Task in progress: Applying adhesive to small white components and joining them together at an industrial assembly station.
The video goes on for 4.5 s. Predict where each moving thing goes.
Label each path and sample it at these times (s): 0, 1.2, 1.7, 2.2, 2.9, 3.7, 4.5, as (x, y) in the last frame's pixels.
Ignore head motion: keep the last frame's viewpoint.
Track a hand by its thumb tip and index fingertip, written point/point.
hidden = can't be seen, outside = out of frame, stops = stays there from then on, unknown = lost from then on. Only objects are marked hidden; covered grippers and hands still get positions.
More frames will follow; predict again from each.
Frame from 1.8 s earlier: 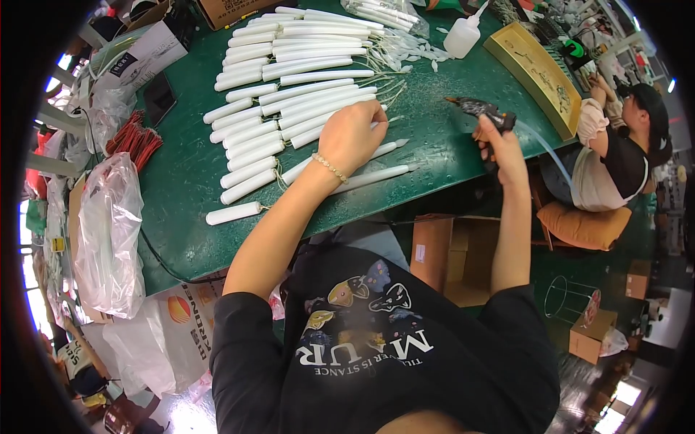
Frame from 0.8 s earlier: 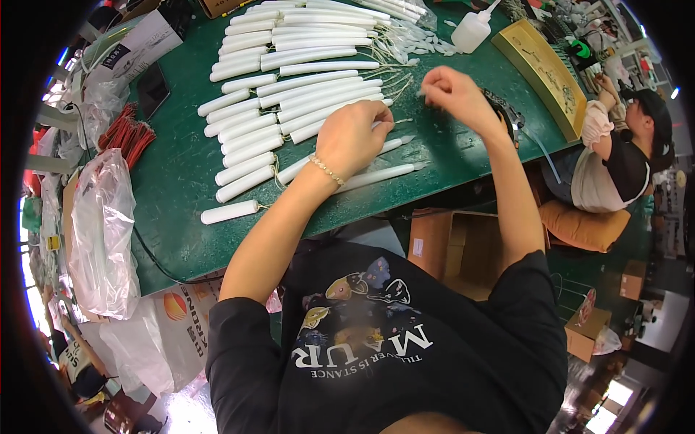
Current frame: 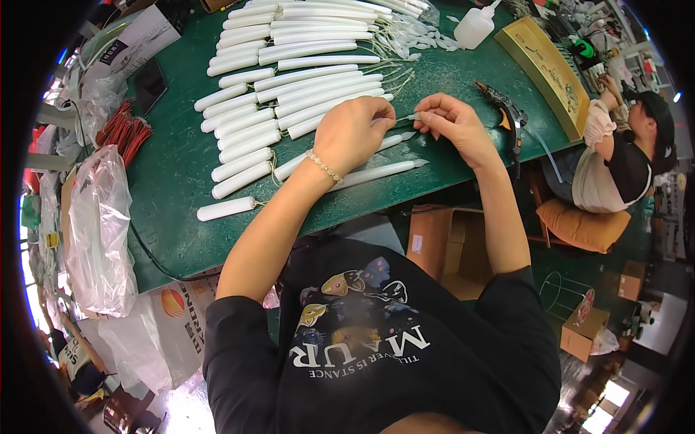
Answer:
black hot glue gun: (507, 111) (507, 111) (507, 111) (507, 111) (509, 111) (481, 78) (479, 88)
long white candle tube: (323, 148) (337, 138) (340, 138) (340, 138) (365, 150) stops
long white candle tube: (315, 124) (315, 124) (315, 124) (315, 124) (339, 117) (372, 115) (351, 116)
translucent flame-shaped tip: (414, 117) (405, 119) (405, 124) (404, 124) (418, 139) stops
left hand: (390, 122)/(386, 120) (392, 132)/(383, 120) (395, 132)/(385, 126) (396, 129)/(387, 128) (380, 108)/(382, 92) (413, 99)/(417, 90) (401, 92)/(394, 90)
right hand: (424, 114)/(418, 110) (413, 120)/(408, 114) (408, 122)/(404, 120) (408, 127)/(414, 121) (511, 124)/(531, 123) (457, 99)/(454, 89) (465, 114)/(461, 90)

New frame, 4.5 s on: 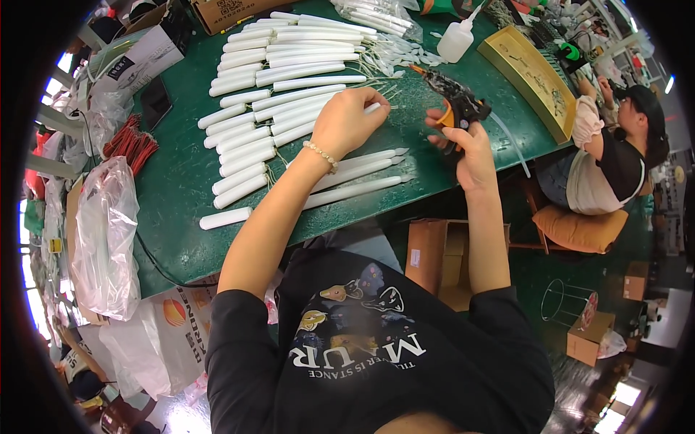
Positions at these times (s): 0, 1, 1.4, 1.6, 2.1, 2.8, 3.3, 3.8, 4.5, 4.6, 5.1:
black hot glue gun: (456, 98) (444, 125) (444, 124) (445, 123) (477, 111) (485, 108) stops
long white candle tube: (335, 130) (328, 135) (328, 135) (328, 135) (330, 137) (335, 141) (333, 141) (333, 142) (335, 143) (335, 143) (345, 141)
translucent flame-shaped tip: hidden hidden hidden hidden hidden (395, 71) (425, 100) (413, 122) (406, 126) stops
left hand: (386, 108)/(380, 106) (384, 105)/(377, 104) (385, 105)/(377, 104) (385, 105)/(377, 104) (387, 111)/(381, 113) (390, 120)/(386, 121) (391, 122)/(387, 122) (391, 122)/(387, 125) (393, 126)/(390, 128) (391, 126)/(387, 128) (388, 135)/(381, 128)
right hand: (447, 124)/(443, 102) (435, 134)/(436, 136) (437, 133)/(437, 139) (438, 134)/(438, 139) (471, 114)/(467, 132) (403, 71)/(402, 65) (427, 102)/(425, 101) (424, 120)/(415, 115) (414, 126)/(407, 120) stops

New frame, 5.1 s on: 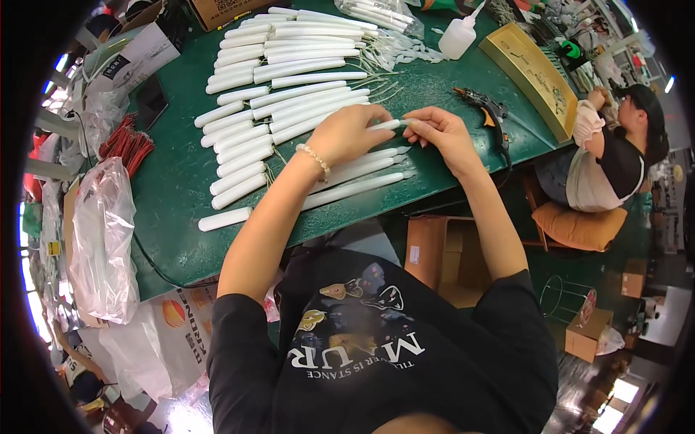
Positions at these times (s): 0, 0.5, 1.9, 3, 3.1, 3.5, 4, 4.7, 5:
black hot glue gun: (489, 107) (489, 107) (489, 107) (432, 61) (431, 58) (428, 61) (428, 66) (430, 70) (472, 94)
long white candle tube: (345, 139) (343, 144) (335, 150) (347, 155) stops
long white candle tube: (315, 123) (315, 123) (315, 123) (325, 118) (329, 117) (337, 121) (339, 124) (336, 131) (321, 130)
translucent flame-shaped tip: (405, 122) (404, 128) (396, 136) hidden hidden hidden hidden hidden (405, 146)
left hand: (390, 133)/(382, 126) (392, 137)/(386, 140) (377, 148)/(376, 134) (375, 105)/(380, 95) (379, 104)/(384, 96) (385, 109)/(391, 96) (387, 107)/(383, 102) (386, 111)/(383, 111) (376, 105)/(370, 105)
right hand: (413, 121)/(405, 117) (409, 128)/(401, 126) (442, 118)/(444, 108) (419, 91)/(423, 83) (416, 87)/(420, 80) (407, 97)/(414, 84) (404, 101)/(411, 85) (405, 101)/(412, 85) (454, 117)/(457, 98)

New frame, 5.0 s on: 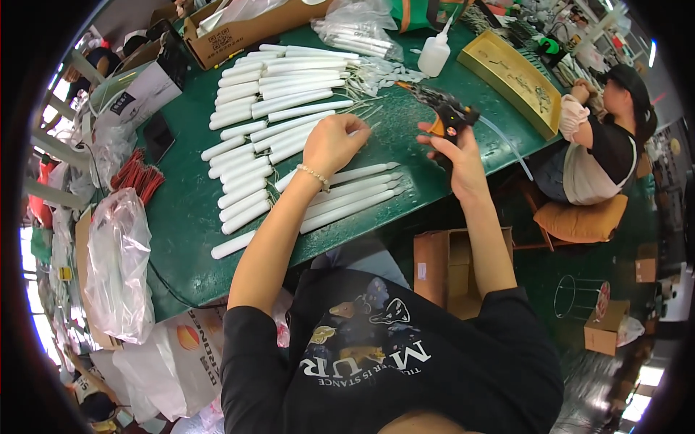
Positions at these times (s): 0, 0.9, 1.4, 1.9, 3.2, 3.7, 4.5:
black hot glue gun: (447, 110) (427, 143) (428, 143) (429, 143) (470, 123) stops
left hand: (364, 131)/(360, 131) (369, 136)/(363, 134) (369, 135)/(364, 133) (369, 134)/(363, 132) (371, 146)/(368, 147) (373, 146)/(371, 147) (375, 147)/(373, 144)
right hand: (436, 134)/(438, 114) (419, 153)/(419, 158) (420, 152)/(421, 157) (421, 151)/(422, 158) (402, 130)/(399, 128) (403, 136)/(400, 134) (399, 140)/(394, 139)

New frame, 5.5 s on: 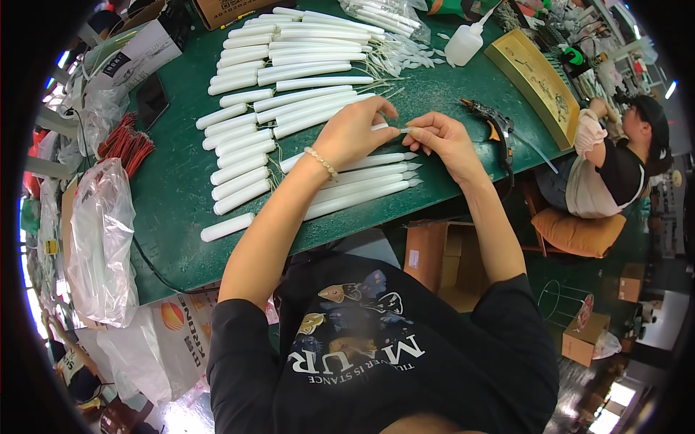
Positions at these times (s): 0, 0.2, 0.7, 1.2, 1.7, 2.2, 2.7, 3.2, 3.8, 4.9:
black hot glue gun: (495, 120) (495, 120) (495, 120) (495, 120) (495, 120) (495, 120) (494, 118) (449, 77) (445, 76) (473, 101)
long white candle tube: (331, 144) (336, 143) (347, 144) (348, 144) (346, 145) (355, 149) stops
long white candle tube: (316, 117) (316, 117) (316, 117) (316, 117) (316, 117) (316, 117) (332, 118) (347, 115) (343, 119) (328, 128)
left hand: (392, 131)/(389, 122) (384, 140)/(382, 130) (396, 143)/(388, 139) (400, 142)/(391, 139) (402, 146)/(394, 141) (376, 125)/(373, 113) (376, 102)/(376, 102) (395, 97)/(393, 93) (402, 100)/(398, 95) (385, 103)/(377, 104)
right hand: (414, 129)/(410, 126) (416, 127)/(411, 124) (414, 130)/(409, 128) (410, 134)/(405, 133) (411, 140)/(419, 135) (497, 128)/(510, 125) (496, 138)/(504, 134) (436, 101)/(436, 92) (425, 99)/(427, 95) (456, 118)/(453, 102)

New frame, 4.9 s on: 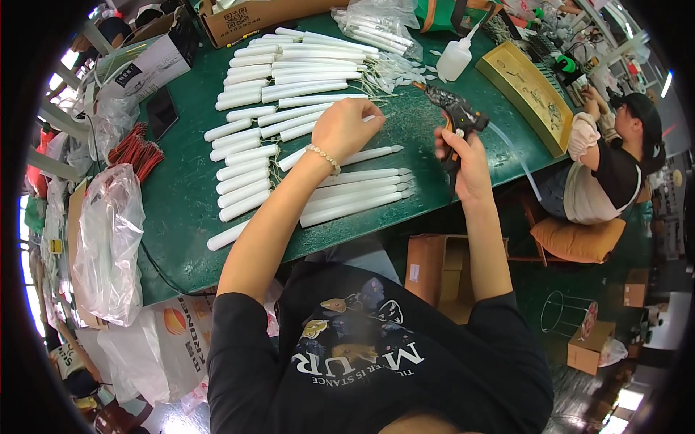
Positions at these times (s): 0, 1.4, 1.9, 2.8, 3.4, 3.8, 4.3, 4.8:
black hot glue gun: (457, 111) (432, 132) (460, 126) (466, 126) stops
translucent flame-shaped tip: hidden hidden hidden (410, 92) (398, 133) (394, 135) stops
left hand: (379, 118)/(372, 119) (378, 118)/(372, 120) (379, 123)/(373, 125) (382, 133)/(378, 134) (388, 134)/(385, 138) (384, 137)/(381, 138) (383, 143)/(379, 135) (386, 145)/(376, 146)
right hand: (445, 129)/(443, 115) (430, 142)/(430, 150) (458, 130)/(459, 146) (407, 97)/(411, 93) (406, 131)/(401, 128) (401, 134)/(396, 131) (402, 131)/(397, 129) (396, 136)/(392, 136)

